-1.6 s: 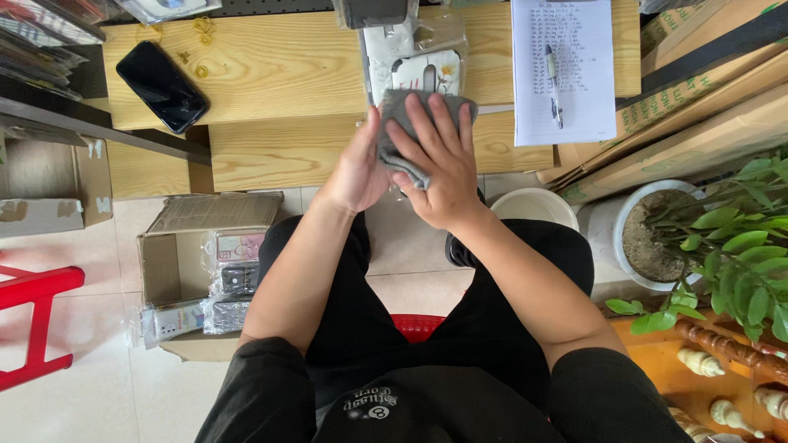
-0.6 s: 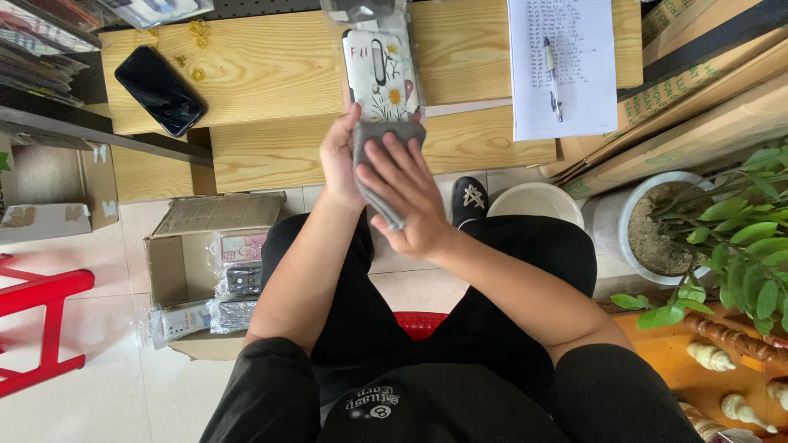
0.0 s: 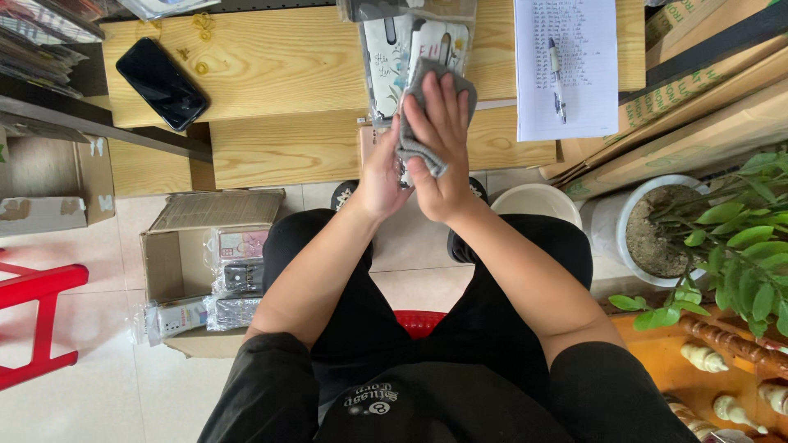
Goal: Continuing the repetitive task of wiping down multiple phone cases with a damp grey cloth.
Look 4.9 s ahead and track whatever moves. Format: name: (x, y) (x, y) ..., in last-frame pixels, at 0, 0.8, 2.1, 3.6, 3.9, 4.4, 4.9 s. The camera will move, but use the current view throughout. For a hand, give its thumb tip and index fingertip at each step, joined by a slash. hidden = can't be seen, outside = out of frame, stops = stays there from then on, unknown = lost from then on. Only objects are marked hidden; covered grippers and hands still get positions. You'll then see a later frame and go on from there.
white daisy-print phone case in clear plastic sleeve: (433, 68) (401, 118) (416, 133) (439, 132) (370, 101) (384, 103) (448, 139)
grey cloth: (431, 113) (470, 122) (463, 127) (494, 100) (397, 173) (392, 173) (505, 110)
left hand: (399, 123)/(435, 102) (383, 108)/(417, 95) (412, 130)/(401, 81) (442, 145)/(424, 93) (354, 100)/(365, 72) (386, 120)/(369, 71) (447, 154)/(427, 98)
right hand: (416, 164)/(411, 106) (481, 137)/(465, 92) (506, 139)/(479, 106) (528, 124)/(498, 79) (426, 220)/(398, 165) (410, 222)/(383, 172) (547, 116)/(510, 68)

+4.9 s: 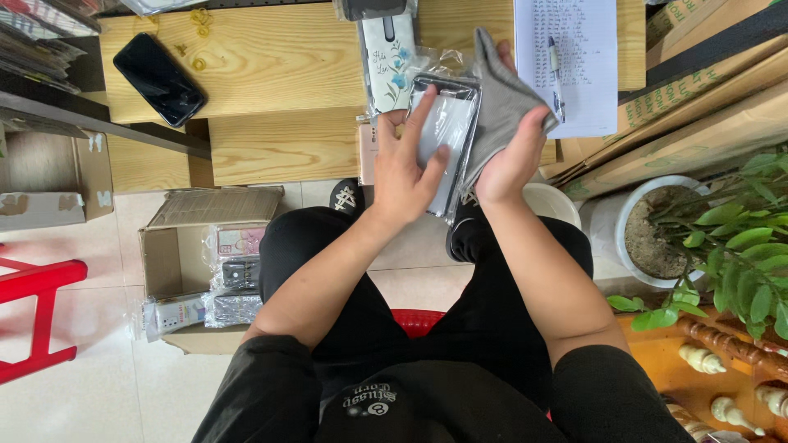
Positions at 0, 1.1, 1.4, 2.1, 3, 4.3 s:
white daisy-print phone case in clear plastic sleeve: (446, 138) (387, 92) (354, 75) (444, 143) (409, 113) (435, 124)
grey cloth: (502, 108) (416, 121) (389, 138) (502, 67) (446, 114) (436, 112)
left hand: (444, 153)/(425, 96) (356, 94)/(393, 77) (339, 88)/(360, 69) (432, 154)/(445, 132) (386, 122)/(409, 96) (413, 140)/(447, 123)
right hand: (544, 115)/(509, 67) (422, 149)/(419, 104) (388, 176)/(389, 130) (503, 91)/(510, 53) (440, 140)/(449, 86) (415, 158)/(421, 98)

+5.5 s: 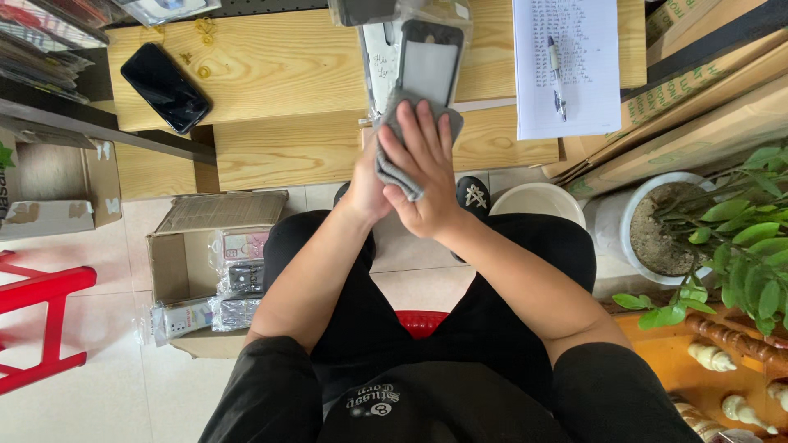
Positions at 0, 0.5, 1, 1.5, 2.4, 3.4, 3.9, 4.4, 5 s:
white daisy-print phone case in clear plastic sleeve: (425, 86) (451, 155) (462, 118) (415, 89) (448, 105) (427, 84) (425, 112) (410, 137) (393, 122)
grey cloth: (412, 139) (477, 88) (519, 76) (475, 88) (440, 110) (393, 147) (432, 115) (420, 125) (466, 98)
left hand: (389, 121)/(427, 114) (444, 164)/(465, 124) (442, 182)/(449, 112) (405, 124)/(390, 88) (414, 144)/(423, 121) (354, 117)/(391, 81) (380, 151)/(409, 89) (377, 113)/(416, 91) (389, 124)/(378, 79)
right hand: (387, 194)/(383, 133) (470, 122)/(481, 60) (535, 74)/(533, 46) (472, 132)/(477, 81) (432, 142)/(421, 104) (383, 195)/(366, 145) (413, 152)/(416, 100) (390, 172)/(386, 118) (483, 104)/(477, 66)

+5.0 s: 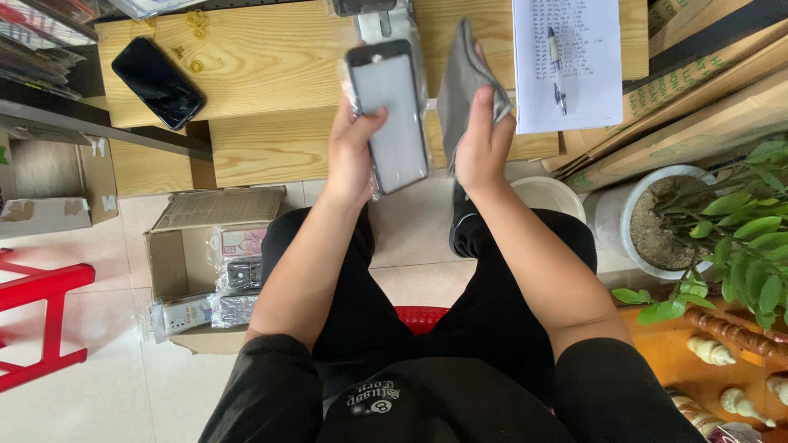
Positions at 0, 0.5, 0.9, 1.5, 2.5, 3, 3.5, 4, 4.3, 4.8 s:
white daisy-print phone case in clear plastic sleeve: (389, 117) (379, 85) (421, 155) (419, 148) (405, 185) (397, 154) (358, 114) (370, 127) (405, 150) (408, 145)
grey cloth: (463, 92) (398, 146) (434, 105) (454, 103) (417, 116) (454, 117) (440, 129) (409, 141) (433, 110) (455, 104)
left hand: (385, 119)/(373, 74) (354, 101)/(370, 69) (407, 127)/(424, 88) (421, 139)/(423, 89) (422, 145)/(422, 115) (396, 147)/(383, 67) (326, 91)/(309, 47) (354, 94)/(355, 74) (404, 132)/(413, 102) (404, 138)/(419, 95)
right hand: (481, 98)/(474, 59) (367, 202)/(359, 144) (421, 141)/(423, 81) (466, 123)/(455, 73) (412, 154)/(392, 117) (471, 100)/(459, 93) (464, 146)/(448, 102) (403, 165)/(398, 119) (431, 139)/(433, 89) (468, 100)/(457, 79)

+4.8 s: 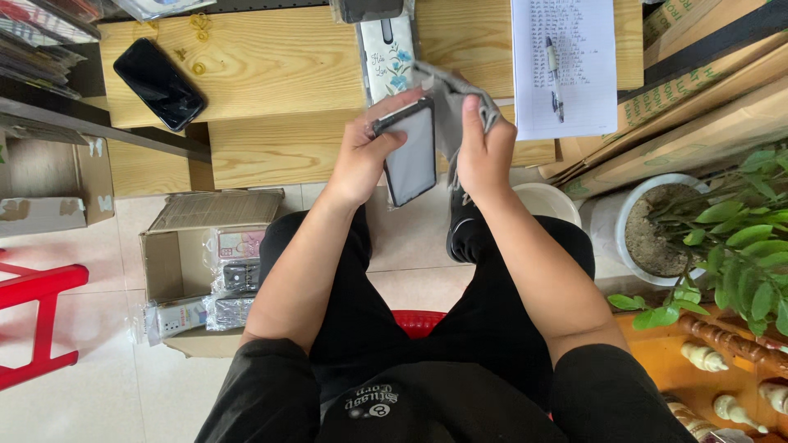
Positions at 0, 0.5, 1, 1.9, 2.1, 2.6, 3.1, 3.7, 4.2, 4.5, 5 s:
white daisy-print phone case in clear plastic sleeve: (409, 150) (407, 167) (413, 180) (409, 196) (409, 188) (411, 198) (414, 173) (419, 182) (421, 186) (414, 207) (410, 221)
grey cloth: (456, 111) (426, 109) (424, 110) (419, 113) (422, 106) (425, 115) (456, 109) (445, 104) (474, 95) (419, 124) (421, 135)
left hand: (405, 143)/(420, 101) (411, 140)/(424, 109) (422, 152)/(438, 130) (417, 158)/(428, 131) (415, 159)/(424, 93) (424, 161)/(434, 137) (408, 167)/(423, 93) (413, 177)/(425, 96) (415, 177)/(432, 101) (424, 167)/(434, 120) (408, 172)/(413, 127)
right hand: (469, 107)/(458, 87) (429, 147)/(414, 110) (428, 137)/(423, 99) (413, 160)/(396, 118) (419, 148)/(412, 106) (404, 159)/(390, 117) (473, 97)/(456, 100) (441, 126)/(442, 83) (488, 99)/(478, 112) (403, 178)/(381, 135) (394, 191)/(372, 148)

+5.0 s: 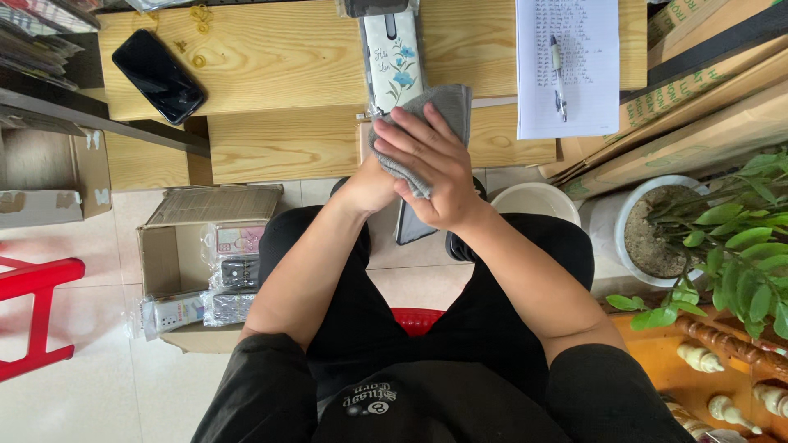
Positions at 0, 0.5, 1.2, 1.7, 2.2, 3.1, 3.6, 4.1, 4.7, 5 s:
white daisy-print phone case in clear plastic sleeve: (411, 219) (407, 185) (403, 197) (416, 177) (402, 197) (413, 171) (417, 182) (388, 143) (397, 153) (409, 158)
grey cloth: (424, 133) (424, 111) (404, 120) (445, 95) (403, 123) (468, 97) (449, 98) (475, 94) (426, 112) (466, 96)
left hand: (409, 170)/(415, 125) (404, 167)/(411, 95) (421, 140)/(419, 101) (410, 169)/(420, 92) (417, 136)/(416, 91) (404, 168)/(420, 85) (405, 172)/(420, 91) (379, 103)/(380, 89) (392, 105)/(395, 100) (406, 112)/(411, 101)
right hand: (396, 190)/(374, 145) (436, 150)/(415, 119) (408, 162)/(387, 122) (447, 116)/(440, 85) (401, 167)/(380, 129) (496, 95)/(490, 98) (457, 113)/(444, 82) (494, 117)/(482, 111) (435, 144)/(428, 103) (481, 95)/(470, 75)

